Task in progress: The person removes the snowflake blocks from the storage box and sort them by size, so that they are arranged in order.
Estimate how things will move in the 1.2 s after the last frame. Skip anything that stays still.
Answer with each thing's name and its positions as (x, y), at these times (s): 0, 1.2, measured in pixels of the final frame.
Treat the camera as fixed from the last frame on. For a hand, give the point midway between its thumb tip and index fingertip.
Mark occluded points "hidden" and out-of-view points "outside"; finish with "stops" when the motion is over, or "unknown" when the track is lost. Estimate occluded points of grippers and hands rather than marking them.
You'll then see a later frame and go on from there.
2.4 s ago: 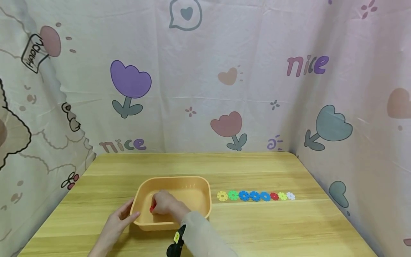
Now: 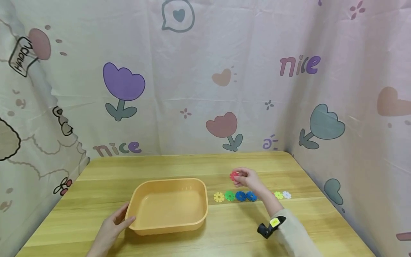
red snowflake block: (234, 176) (295, 192)
right hand: (230, 176) (296, 194)

